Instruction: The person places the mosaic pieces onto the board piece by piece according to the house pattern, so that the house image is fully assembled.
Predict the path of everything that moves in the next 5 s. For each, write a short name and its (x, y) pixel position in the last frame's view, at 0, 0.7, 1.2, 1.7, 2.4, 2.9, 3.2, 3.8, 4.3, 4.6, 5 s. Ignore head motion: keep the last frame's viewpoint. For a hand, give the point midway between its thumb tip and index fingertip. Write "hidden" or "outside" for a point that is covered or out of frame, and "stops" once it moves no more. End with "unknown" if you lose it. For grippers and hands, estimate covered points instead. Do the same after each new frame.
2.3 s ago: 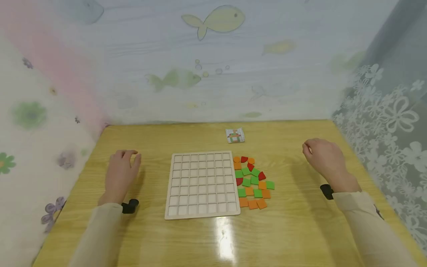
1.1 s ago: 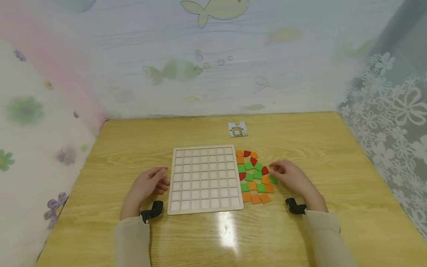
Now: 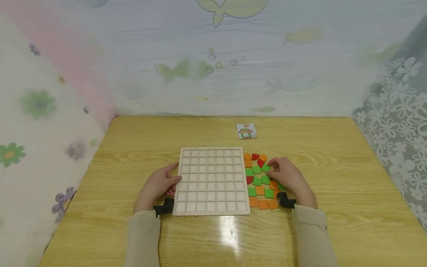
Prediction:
green square mosaic tile: (266, 168) (265, 170) (265, 170) (266, 167) (257, 165) (232, 176) (225, 180) (220, 183) (207, 191) (200, 197) (196, 200)
right hand: (265, 170) (266, 170) (262, 171) (264, 164) (256, 161) (229, 173) (223, 177) (218, 180) (205, 188) (199, 193) (194, 197)

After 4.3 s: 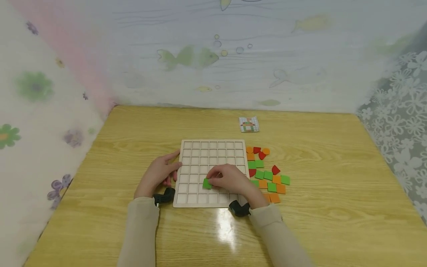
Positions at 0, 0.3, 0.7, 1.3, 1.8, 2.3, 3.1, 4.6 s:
green square mosaic tile: (207, 183) (200, 188) (196, 192) (193, 197) stops
right hand: (206, 180) (199, 184) (194, 188) (191, 193) (191, 196) (191, 195) (202, 185) (234, 165)

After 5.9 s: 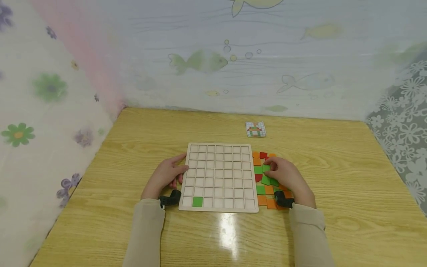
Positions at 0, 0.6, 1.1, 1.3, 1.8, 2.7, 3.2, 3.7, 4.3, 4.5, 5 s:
green square mosaic tile: (266, 169) (267, 169) (268, 170) (268, 170) (264, 166) (245, 170) (236, 174) (230, 176) (221, 180) (218, 181) (208, 183)
right hand: (262, 169) (263, 169) (262, 169) (261, 170) (257, 165) (240, 169) (231, 173) (227, 174) (217, 179) (214, 179) (205, 182)

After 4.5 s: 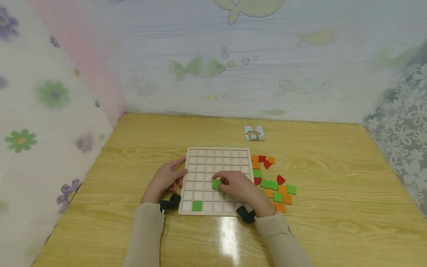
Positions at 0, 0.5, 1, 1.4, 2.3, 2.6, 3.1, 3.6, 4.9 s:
green square mosaic tile: (217, 185) (207, 187) (202, 189) (198, 193) stops
right hand: (214, 183) (204, 185) (198, 187) (195, 190) (196, 193) (196, 192) (205, 183) (221, 176) (253, 168)

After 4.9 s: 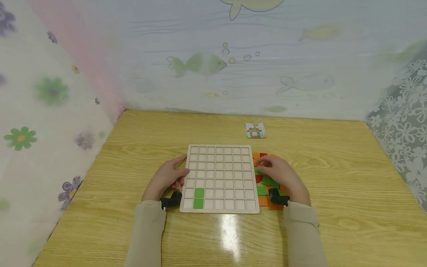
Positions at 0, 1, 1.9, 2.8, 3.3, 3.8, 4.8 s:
green square mosaic tile: (258, 172) (258, 171) (259, 172) (258, 169) (257, 161) (245, 163) (231, 169)
right hand: (254, 166) (257, 172) (256, 173) (254, 169) (252, 160) (241, 162) (228, 167)

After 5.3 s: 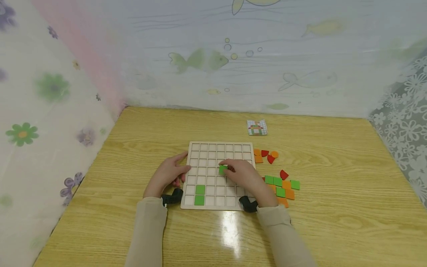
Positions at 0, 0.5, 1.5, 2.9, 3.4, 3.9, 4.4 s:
green square mosaic tile: (223, 170) (210, 177) (202, 180) stops
right hand: (218, 168) (206, 175) (200, 177) (199, 178) (204, 175) (215, 169) (232, 161)

